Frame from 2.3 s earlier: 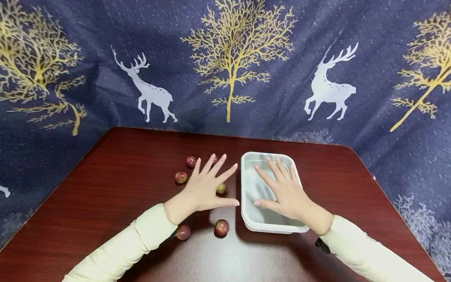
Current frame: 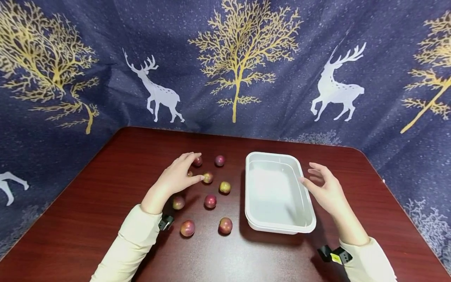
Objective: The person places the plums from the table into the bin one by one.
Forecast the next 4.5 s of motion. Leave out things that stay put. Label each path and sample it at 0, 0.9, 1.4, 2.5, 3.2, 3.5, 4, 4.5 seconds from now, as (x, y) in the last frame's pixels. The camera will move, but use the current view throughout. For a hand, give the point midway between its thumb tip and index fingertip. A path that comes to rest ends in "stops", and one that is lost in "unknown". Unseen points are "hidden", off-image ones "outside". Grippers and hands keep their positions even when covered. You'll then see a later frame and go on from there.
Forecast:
red and yellow plum: (189, 175) (189, 175) (189, 175) (188, 177) (186, 174) (186, 172) (192, 170) (197, 171)
left hand: (201, 166) (189, 169) (189, 173) (189, 178) (187, 175) (187, 173) (192, 170) (198, 172)
right hand: (306, 171) (308, 176) (305, 181) (304, 184) stops

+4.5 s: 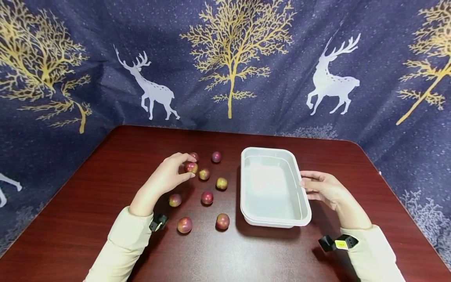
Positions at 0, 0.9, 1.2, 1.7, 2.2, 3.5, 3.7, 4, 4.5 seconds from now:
red and yellow plum: (192, 168) (210, 174) (219, 176) (230, 177) (244, 177) (281, 191) (285, 196) (286, 199) (285, 200)
left hand: (193, 169) (212, 174) (220, 177) (232, 178) (245, 176) (279, 194) (282, 198) (283, 203) (282, 204)

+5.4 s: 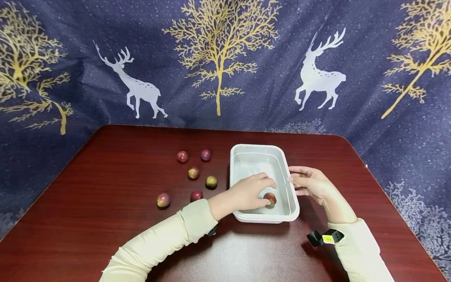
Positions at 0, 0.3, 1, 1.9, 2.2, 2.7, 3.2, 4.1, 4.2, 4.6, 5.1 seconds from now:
purple-red and yellow plum: (214, 222) (214, 222) (214, 222) (214, 222) (214, 222) (214, 222) (217, 221) (213, 209) (215, 204) (218, 192) (224, 179)
left hand: (272, 196) (270, 193) (252, 187) (224, 194) (220, 200) (218, 211) (219, 220) (218, 206) (218, 202) (221, 190) (227, 175)

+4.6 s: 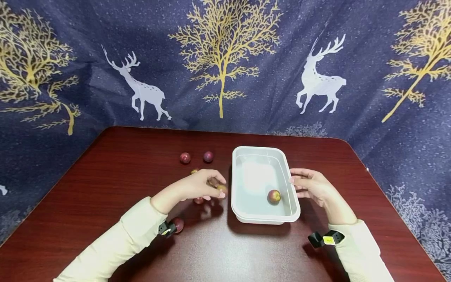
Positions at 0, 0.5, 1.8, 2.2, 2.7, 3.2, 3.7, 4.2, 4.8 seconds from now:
purple-red and yellow plum: (221, 191) (227, 179) (261, 174) (269, 178) (271, 183) (268, 181) (269, 181) (272, 185) (272, 185)
left hand: (223, 190) (229, 175) (264, 170) (273, 175) (273, 181) (271, 179) (271, 179) (270, 178) (269, 169)

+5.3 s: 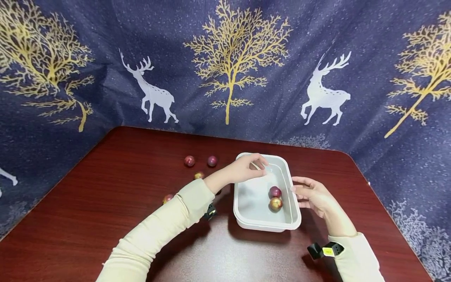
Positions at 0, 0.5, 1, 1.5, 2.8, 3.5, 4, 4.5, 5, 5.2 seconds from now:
left hand: (266, 169) (254, 161) (238, 153) (225, 152) (212, 160) (214, 159) (213, 157) (213, 156) stops

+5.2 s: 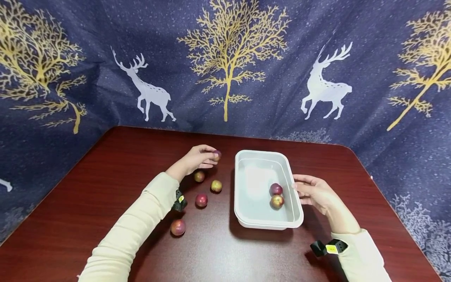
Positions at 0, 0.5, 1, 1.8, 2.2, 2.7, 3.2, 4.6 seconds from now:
purple plum: (216, 156) (220, 158) (223, 162) (240, 165) (256, 171) (268, 181) (267, 186) (244, 205)
left hand: (215, 154) (218, 156) (223, 160) (240, 162) (257, 168) (269, 179) (271, 187) (263, 175)

